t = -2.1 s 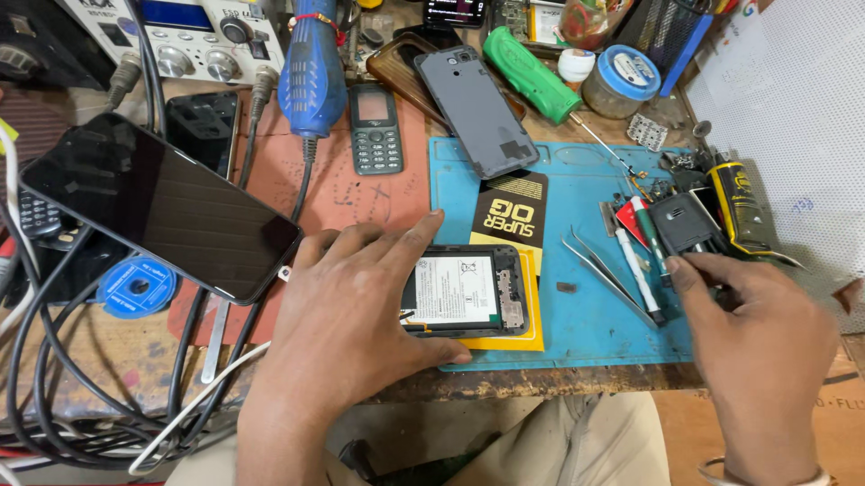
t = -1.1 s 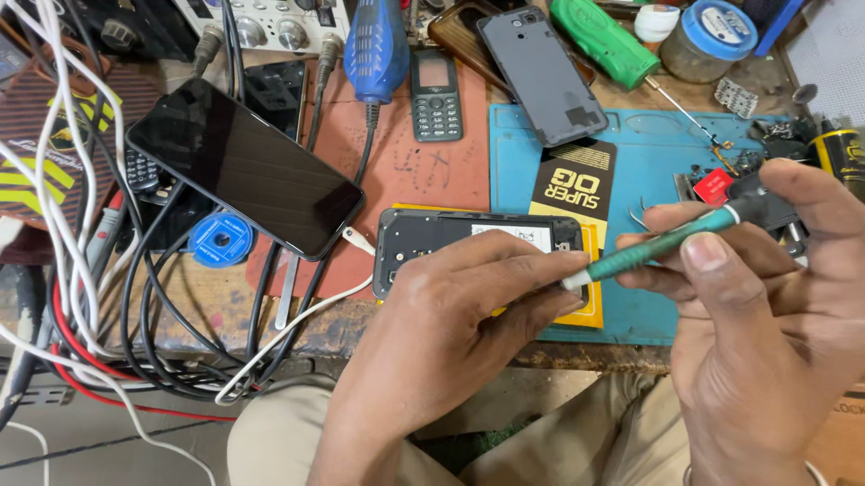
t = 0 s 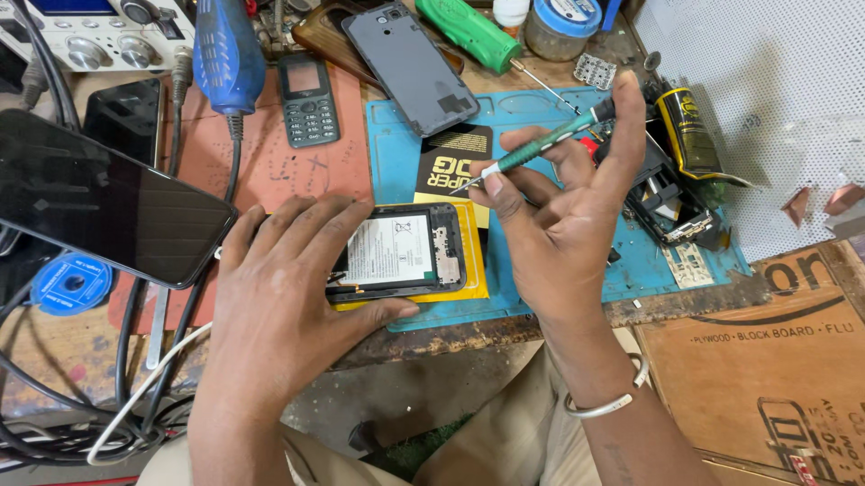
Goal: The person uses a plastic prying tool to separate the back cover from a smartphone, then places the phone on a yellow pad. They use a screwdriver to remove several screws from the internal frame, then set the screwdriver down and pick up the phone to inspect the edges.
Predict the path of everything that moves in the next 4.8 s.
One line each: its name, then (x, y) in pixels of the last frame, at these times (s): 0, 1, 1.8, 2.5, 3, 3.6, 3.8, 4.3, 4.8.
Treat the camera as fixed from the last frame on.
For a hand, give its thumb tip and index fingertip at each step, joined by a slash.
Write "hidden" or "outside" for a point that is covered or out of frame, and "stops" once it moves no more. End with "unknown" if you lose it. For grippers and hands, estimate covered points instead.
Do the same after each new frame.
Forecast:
green precision screwdriver: (545, 142) (508, 145) (484, 138) (492, 140) (493, 139) (495, 144) (499, 139) (506, 143) (516, 137)
left hand: (408, 313)/(359, 206) (429, 339)/(429, 264) (433, 342)/(431, 260) (440, 342)/(431, 262) (443, 343)/(432, 261) (447, 338)/(434, 260) (451, 340)/(434, 260) (449, 337)/(434, 260) (438, 336)/(434, 260)
right hand: (488, 179)/(622, 91) (469, 192)/(565, 93) (440, 174)/(506, 81) (460, 175)/(531, 84) (466, 173)/(534, 88) (483, 171)/(535, 94) (472, 172)/(538, 90) (484, 173)/(546, 91) (482, 171)/(576, 83)

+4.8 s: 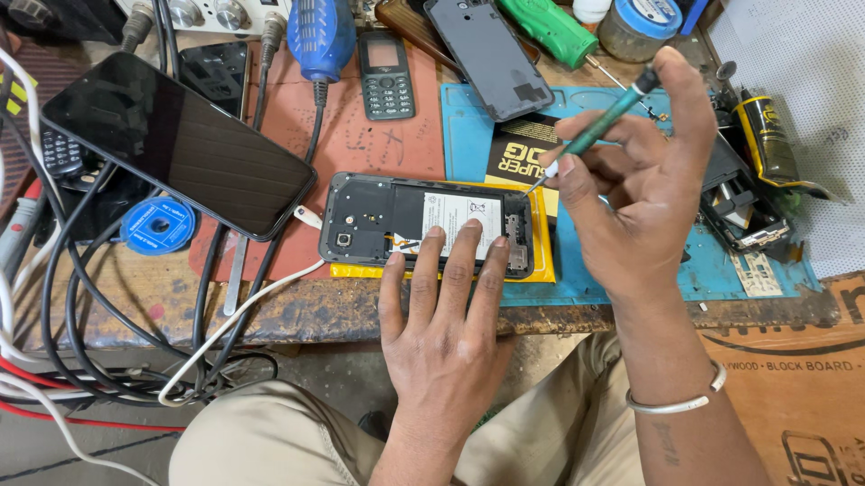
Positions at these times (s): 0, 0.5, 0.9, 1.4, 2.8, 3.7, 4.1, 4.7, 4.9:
green precision screwdriver: (599, 128) (509, 64) (503, 48) (595, 68) (566, 123) (568, 122) stops
left hand: (488, 324)/(498, 245) (492, 320)/(499, 244) (487, 318)/(499, 243) (492, 320)/(500, 242) (498, 326)/(500, 244) (497, 325)/(500, 245) (502, 303)/(509, 247) stops
right hand: (558, 161)/(672, 78) (507, 97)/outside (494, 87)/(489, 81) (542, 107)/(596, 50) (521, 147)/(608, 64) (564, 158)/(626, 81) (538, 148)/(628, 60) (561, 150)/(629, 76) (548, 140)/(625, 67)

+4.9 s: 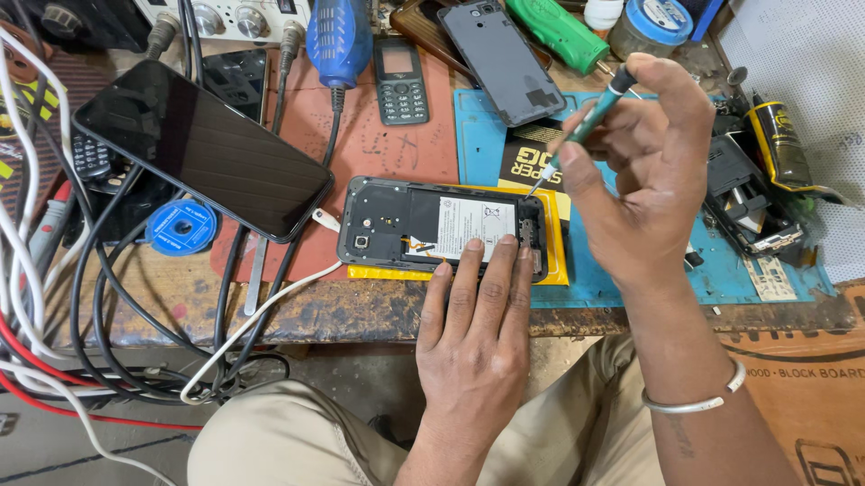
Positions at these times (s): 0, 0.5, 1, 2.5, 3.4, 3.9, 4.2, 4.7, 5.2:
green precision screwdriver: (585, 127) (586, 132) (589, 131) (737, 144) (680, 181) (670, 161) (571, 94) (676, 147) (651, 159)
curved metal tweezers: (644, 226) (644, 226) (644, 226) (644, 226) (631, 194) (621, 179) (547, 118) (608, 162) (587, 165)
right hand: (560, 144)/(638, 73) (571, 155)/(641, 82) (562, 157)/(644, 88) (675, 166)/(700, 125) (607, 194)/(623, 184) (596, 173)/(610, 167) (529, 127)/(542, 113) (608, 166)/(632, 149) (616, 184)/(726, 122)

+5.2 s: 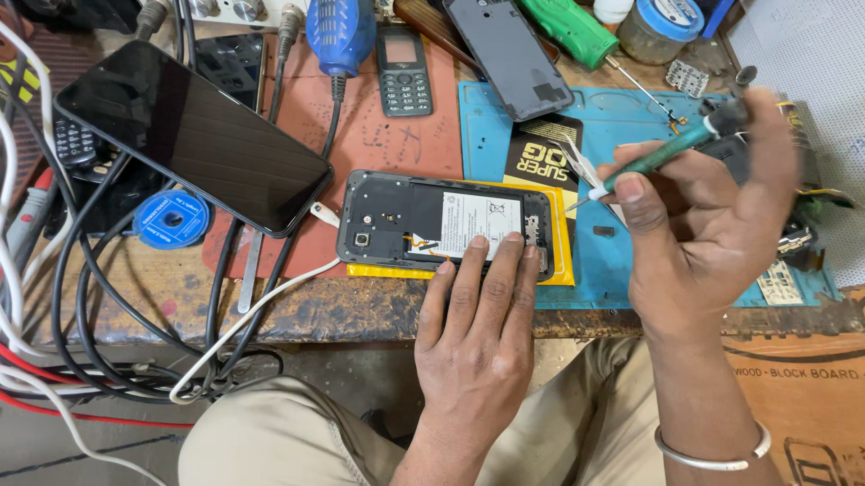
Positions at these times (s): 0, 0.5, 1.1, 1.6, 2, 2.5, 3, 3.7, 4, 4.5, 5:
green precision screwdriver: (658, 158) (633, 167) (624, 178) (624, 201) (587, 190) (598, 191) (610, 198) (604, 189) (595, 202) (600, 158) (595, 178)
left hand: (516, 305)/(527, 250) (514, 301)/(527, 250) (516, 305)/(526, 253) (508, 306)/(525, 257) (496, 322)/(519, 266) (500, 318)/(522, 267) (503, 312)/(524, 263) stops
right hand: (622, 182)/(737, 121) (604, 190)/(709, 137) (605, 205)/(695, 147) (585, 224)/(689, 172) (578, 231)/(640, 157) (563, 226)/(640, 146) (568, 220)/(656, 147) (615, 161)/(606, 136) (611, 194)/(620, 161) (585, 174)/(605, 100) (583, 206)/(644, 129)

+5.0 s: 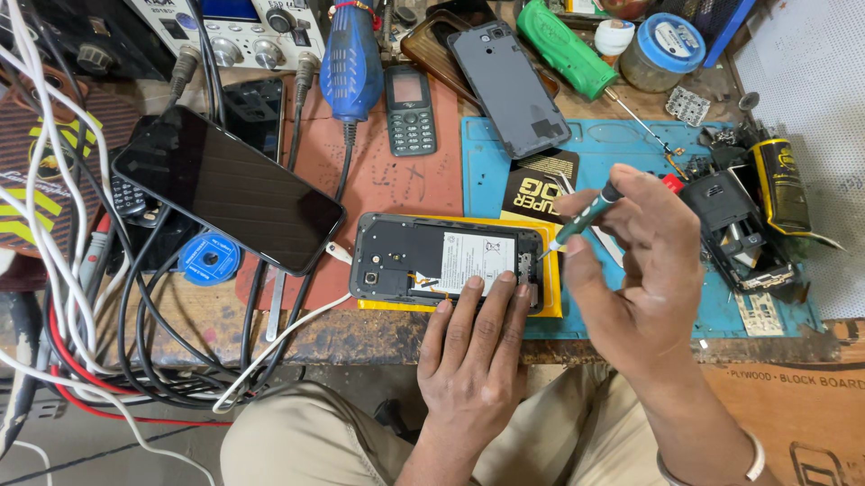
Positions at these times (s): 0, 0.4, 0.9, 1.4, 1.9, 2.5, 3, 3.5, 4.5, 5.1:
green precision screwdriver: (581, 220) (594, 213) (594, 214) (570, 220) (560, 228) (570, 230) (564, 233) (556, 228) (580, 206) (599, 208)
right hand: (571, 243)/(625, 179) (572, 238)/(647, 171) (569, 238)/(647, 181) (549, 189)/(604, 203) (561, 245)/(599, 219) (540, 254)/(559, 206) (548, 251)/(559, 209) (557, 232)/(565, 194) (552, 224)/(628, 170) (570, 231)/(664, 175)

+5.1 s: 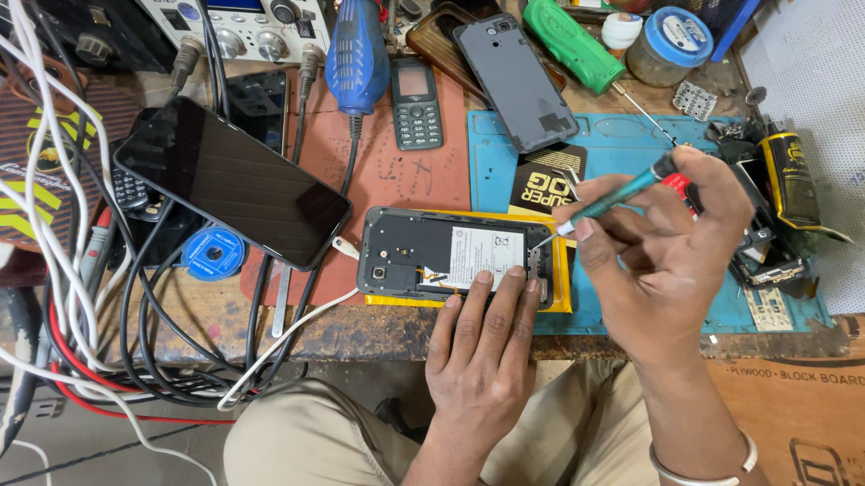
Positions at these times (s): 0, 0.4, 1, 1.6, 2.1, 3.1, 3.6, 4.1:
green precision screwdriver: (608, 201) (630, 217) (595, 237) (563, 244) (571, 243) (576, 237) (589, 223) (580, 222)
right hand: (578, 225)/(675, 168) (599, 238)/(703, 190) (564, 263)/(655, 209) (527, 268)/(595, 216) (550, 259)/(608, 210) (558, 270)/(626, 207) (565, 247)/(634, 192) (558, 251)/(636, 190)

